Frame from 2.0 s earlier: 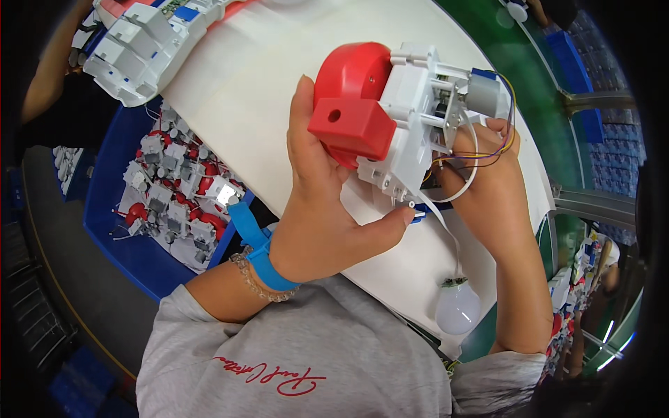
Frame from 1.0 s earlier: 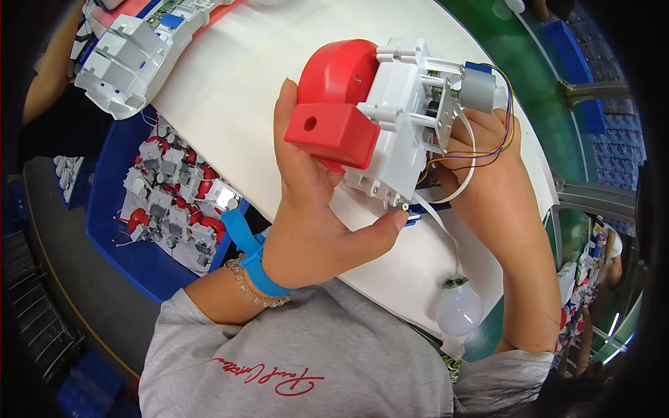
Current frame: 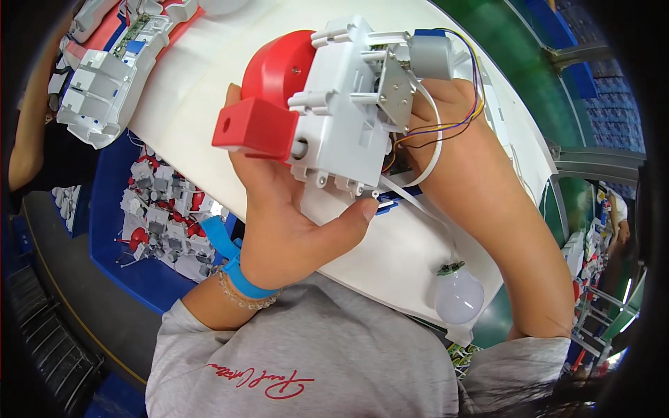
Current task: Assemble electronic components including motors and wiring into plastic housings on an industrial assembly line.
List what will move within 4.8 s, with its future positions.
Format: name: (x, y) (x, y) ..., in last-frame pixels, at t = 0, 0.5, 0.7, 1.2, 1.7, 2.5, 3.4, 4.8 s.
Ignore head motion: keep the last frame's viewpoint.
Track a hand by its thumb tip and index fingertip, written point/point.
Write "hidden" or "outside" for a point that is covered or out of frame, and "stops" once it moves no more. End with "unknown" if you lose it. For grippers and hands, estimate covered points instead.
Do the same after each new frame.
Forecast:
motor gearbox with red wheel: (319, 108) (471, 118) (612, 180) hidden (431, 15) (279, 94) (327, 109) hidden
white and blue housing shell: (395, 199) (395, 199) (395, 199) (395, 199) (395, 199) (395, 199) (395, 199) (517, 129)
white bulb on a wire: (458, 296) (458, 296) (458, 296) (458, 296) (458, 296) (458, 296) (458, 296) (569, 214)
round green and yellow wired board: hidden hidden (535, 254) (539, 269) (529, 95) (434, 52) (432, 65) (430, 56)
left hand: (363, 208)/(239, 91) (334, 191)/(235, 101) (342, 182)/(235, 93) (342, 169)/(249, 91) (350, 167)/(263, 86) (359, 181)/(263, 95) (366, 201)/(266, 97) (385, 163)/(320, 57)
right hand: (390, 148)/(383, 134) (524, 187)/(530, 171) (546, 189)/(545, 185) (570, 211)/(560, 207) (471, 178)/(476, 166) (430, 142)/(417, 134) (426, 148)/(431, 142) (522, 232)/(565, 188)

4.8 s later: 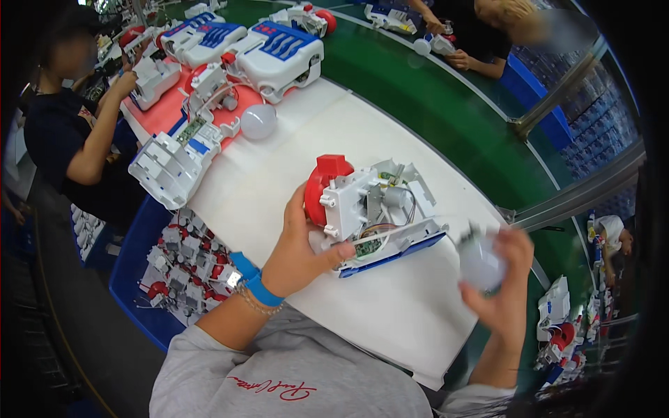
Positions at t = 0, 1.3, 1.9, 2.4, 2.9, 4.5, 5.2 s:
motor gearbox with red wheel: (343, 199) (439, 73) (465, 49) (465, 49) (465, 49) hidden hidden
white and blue housing shell: (395, 219) (433, 106) (520, 176) stops
white bulb on a wire: (482, 261) (480, 121) (518, 197) stops
motor gearbox with red wheel: (209, 89) (209, 89) (209, 89) (200, 94) (289, 187) (354, 208) (369, 171)
white and blue housing shell: (176, 162) (176, 162) (176, 162) (221, 172) (404, 231) stops
white bulb on a wire: (257, 121) (257, 121) (257, 121) (281, 119) (368, 119) stops
left hand: (353, 247)/(321, 181) (302, 229)/(292, 183) (299, 244)/(303, 221) (219, 327)/(221, 308) (266, 225)/(232, 159) (337, 228)/(347, 180) (350, 189)/(346, 154)
right hand: (465, 288)/(491, 246) (465, 131)/(459, 134) (354, 133)/(353, 123) (267, 222)/(270, 203) (457, 244)/(447, 227) (382, 241)/(389, 236) (400, 207)/(403, 188)

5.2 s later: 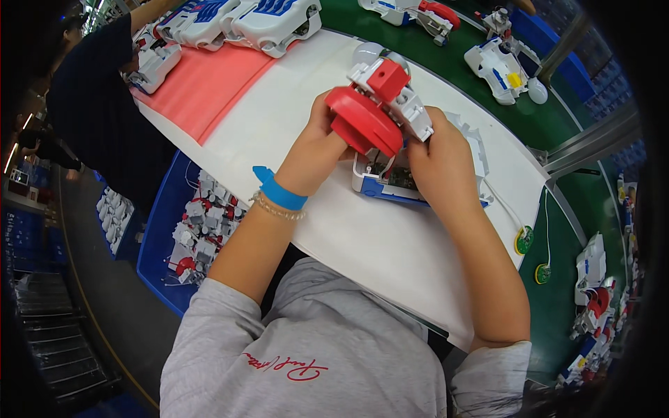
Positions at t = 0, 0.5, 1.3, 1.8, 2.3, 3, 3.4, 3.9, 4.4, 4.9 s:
motor gearbox with red wheel: (376, 108) (381, 104) (378, 114) (360, 123) (350, 144) (287, 165) (286, 155) (271, 168) (275, 161) (294, 162)
white housing with red motor and bulb: (408, 13) (408, 13) (408, 13) (408, 13) (408, 13) (482, 41) (473, 79) (496, 149) (543, 217) (543, 200)
left hand: (356, 123)/(347, 90) (335, 103)/(349, 93) (340, 112)/(343, 99) (318, 125)/(335, 105) (325, 169)/(317, 119) (246, 167)/(270, 142) (243, 161)/(266, 135) (226, 178)/(251, 149) (228, 173)/(251, 146) (248, 173)/(267, 143)
right hand: (414, 139)/(414, 119) (411, 142)/(412, 123) (416, 155)/(410, 130) (406, 165)/(397, 159) (403, 163)/(399, 153) (481, 79)/(486, 61) (502, 153)/(502, 129) (496, 229)/(506, 206) (538, 289)/(547, 266) (360, 183)/(369, 177)

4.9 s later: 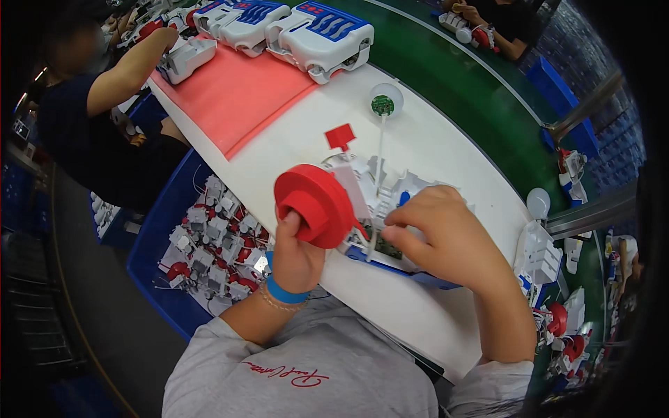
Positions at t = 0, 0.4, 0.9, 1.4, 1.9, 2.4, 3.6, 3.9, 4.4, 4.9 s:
motor gearbox with red wheel: (324, 199) (341, 203) (344, 192) (358, 207) (365, 204) (363, 203) (364, 204) (376, 210) (377, 218) (375, 229)
left hand: (283, 208)/(303, 176) (302, 205)/(325, 178) (312, 203)/(330, 175) (329, 219)/(326, 192) (335, 212)/(332, 191) (333, 215)/(331, 188) (341, 218)/(340, 187) (338, 222)/(350, 175) (333, 211)/(360, 199) (369, 241)/(354, 187)
right hand: (398, 240)/(404, 233) (406, 247)/(404, 238) (397, 230)/(402, 224) (414, 238)/(411, 234) (424, 242)/(419, 233) (426, 246)/(421, 234) (420, 242)/(418, 238) (435, 230)/(420, 216) (400, 230)/(387, 208) (394, 257)/(380, 244)

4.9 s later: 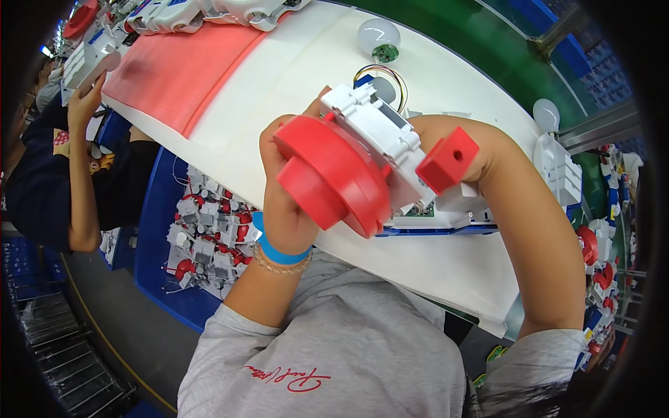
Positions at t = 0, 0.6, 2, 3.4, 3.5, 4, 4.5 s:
motor gearbox with red wheel: (358, 162) (357, 164) (368, 151) (370, 152) (369, 153) (387, 164) (394, 173)
left hand: (354, 179)/(318, 118) (335, 186)/(334, 156) (307, 166)/(342, 124) (315, 158)/(334, 122) (312, 159)/(339, 119) (331, 176)/(343, 135) (338, 184)/(349, 139)
right hand: (390, 193)/(372, 180) (396, 163)/(381, 162) (436, 156)/(414, 140) (438, 191)/(441, 182) (439, 189)/(437, 183) (444, 192)/(445, 191) (447, 205)/(446, 200)

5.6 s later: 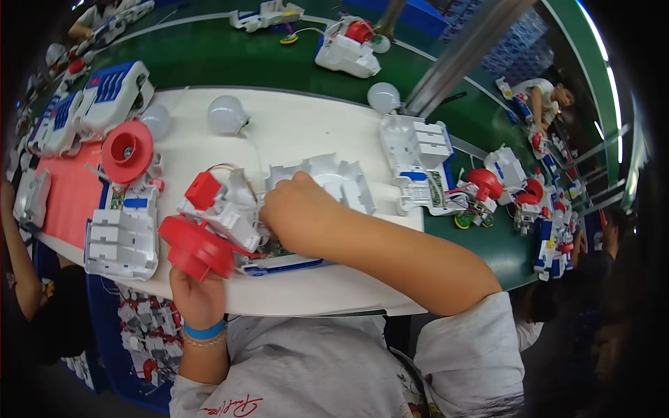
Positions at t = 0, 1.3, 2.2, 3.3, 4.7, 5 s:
motor gearbox with red wheel: (211, 228) (203, 229) (204, 231) (196, 232) (225, 230) (227, 230)
round green and yellow wired board: hidden (465, 220) (458, 256) (456, 250) (331, 167) (332, 170)
left hand: (173, 258)/(183, 225) (169, 261)/(182, 225) (168, 261)/(177, 224) (165, 258)/(174, 218) (186, 251)/(189, 212) (195, 253)/(192, 213)
right hand: (282, 229)/(282, 227) (434, 254)/(437, 237) (387, 278)/(384, 266) (400, 306)/(396, 296) (314, 230)/(314, 226) (314, 234)/(313, 227)

